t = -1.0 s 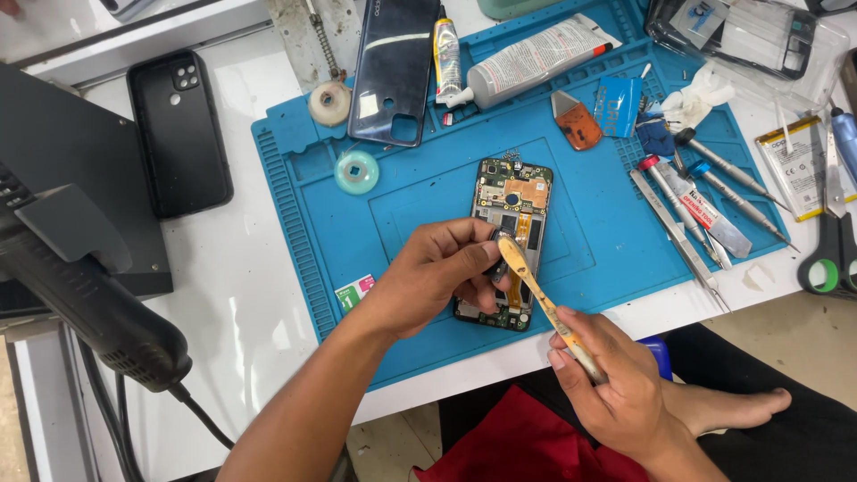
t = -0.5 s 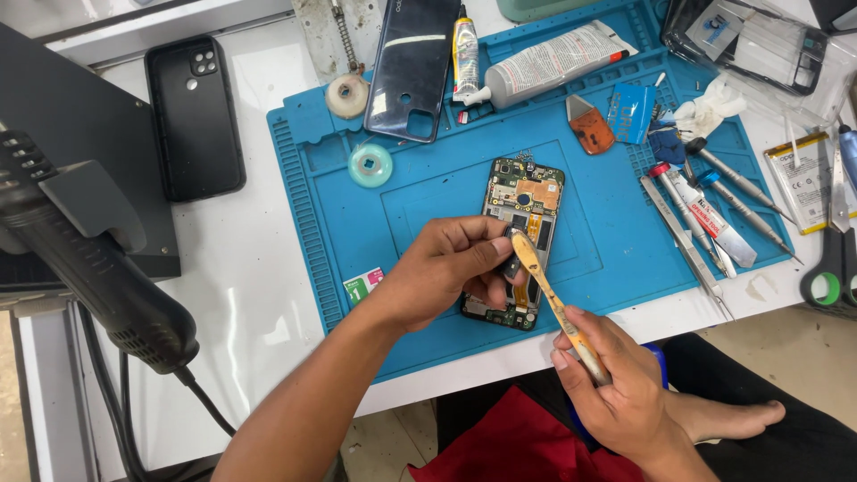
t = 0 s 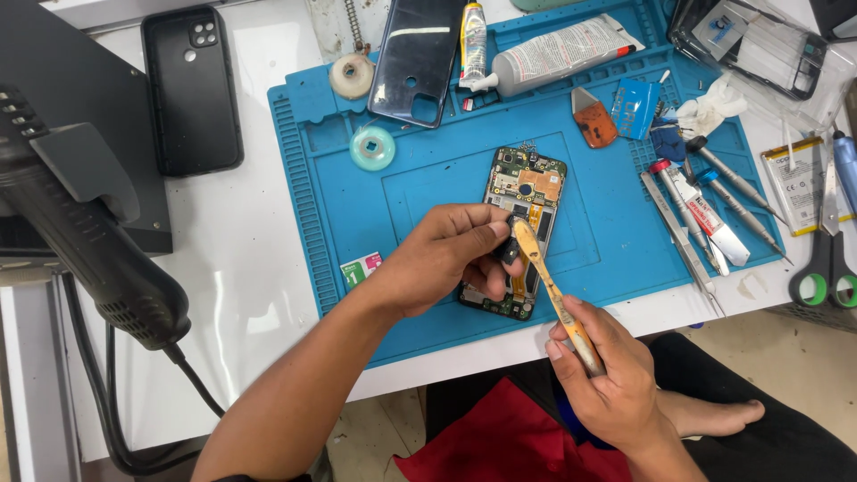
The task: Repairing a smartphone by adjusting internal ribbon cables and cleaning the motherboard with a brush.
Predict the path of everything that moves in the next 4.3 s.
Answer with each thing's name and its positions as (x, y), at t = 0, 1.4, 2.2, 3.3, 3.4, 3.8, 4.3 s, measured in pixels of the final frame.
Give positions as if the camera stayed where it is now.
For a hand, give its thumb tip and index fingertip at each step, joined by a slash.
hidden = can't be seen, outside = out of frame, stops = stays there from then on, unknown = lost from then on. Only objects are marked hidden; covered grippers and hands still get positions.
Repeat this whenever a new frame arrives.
yellow toothbrush: (556, 296) (591, 276) (612, 257) (610, 249) (584, 280) (560, 279) (549, 282)
small black phone component: (510, 242) (511, 233) (513, 226) stops
left hand: (508, 224)/(516, 249) (507, 224)/(512, 246) (501, 218)/(529, 226) (498, 212)/(532, 215) (496, 211)/(532, 215) (500, 216)/(528, 222) (496, 213)/(524, 217)
right hand: (557, 346)/(569, 300) (598, 329)/(609, 282) (613, 311)/(632, 270) (607, 304)/(630, 261) (587, 332)/(600, 292) (571, 327)/(578, 286) (569, 334)/(569, 290)

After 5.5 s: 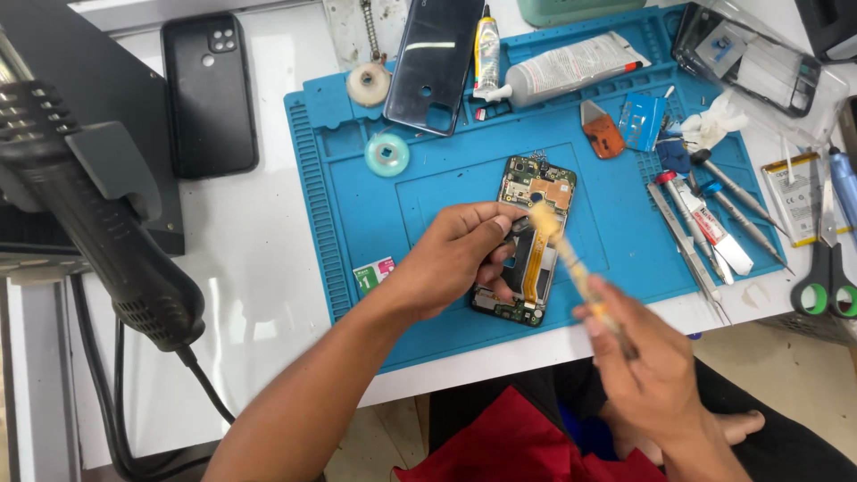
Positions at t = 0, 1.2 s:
yellow toothbrush: (578, 273) (564, 290)

